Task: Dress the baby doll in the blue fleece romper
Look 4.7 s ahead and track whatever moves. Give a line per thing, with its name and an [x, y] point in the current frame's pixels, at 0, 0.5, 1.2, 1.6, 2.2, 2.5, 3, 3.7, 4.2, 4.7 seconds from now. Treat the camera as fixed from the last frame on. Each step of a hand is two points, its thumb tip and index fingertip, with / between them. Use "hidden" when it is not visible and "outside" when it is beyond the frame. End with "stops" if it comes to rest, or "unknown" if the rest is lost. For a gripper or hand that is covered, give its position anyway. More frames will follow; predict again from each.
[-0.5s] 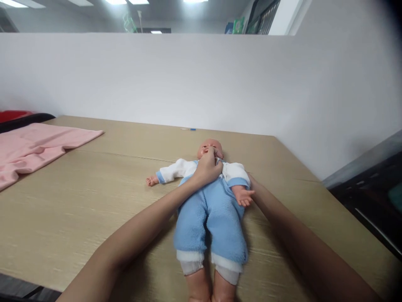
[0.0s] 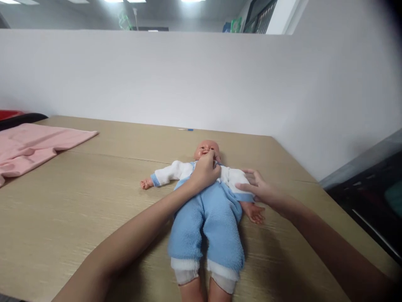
left hand: [214, 166]/[219, 162] [220, 164]/[219, 161] [187, 178]/[179, 184] [188, 177]/[174, 181] [188, 183]/[178, 188] [187, 182]/[179, 184] [186, 188]/[174, 189] [180, 194]/[177, 192] [176, 186]/[177, 184] [230, 185]/[230, 172]
right hand: [235, 182]/[238, 172] [261, 188]/[259, 179] [237, 184]/[239, 190] [236, 189]/[239, 182] [232, 188]/[234, 192] [235, 187]/[237, 191] [233, 190]/[234, 192] [233, 191]/[234, 193] [240, 190]/[241, 186] [258, 194]/[256, 180]

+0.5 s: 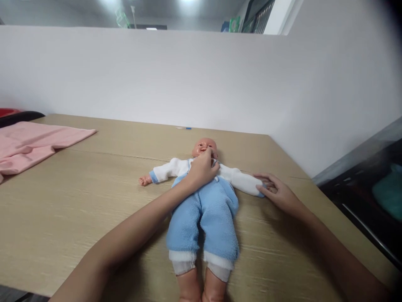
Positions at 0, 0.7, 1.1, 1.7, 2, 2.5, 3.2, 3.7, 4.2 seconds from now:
left hand: [217, 161]/[216, 158] [185, 175]/[177, 181] [186, 174]/[173, 178] [186, 180]/[176, 185] [184, 179]/[177, 181] [184, 184]/[172, 186] [178, 191]/[175, 189] [174, 183]/[175, 181] [226, 181]/[227, 168]
right hand: [257, 185]/[255, 176] [233, 180]/[235, 186] [232, 185]/[235, 179] [229, 184]/[230, 188] [231, 183]/[234, 187] [229, 186]/[231, 188] [229, 187]/[230, 189] [236, 186]/[237, 182] [254, 190]/[252, 176]

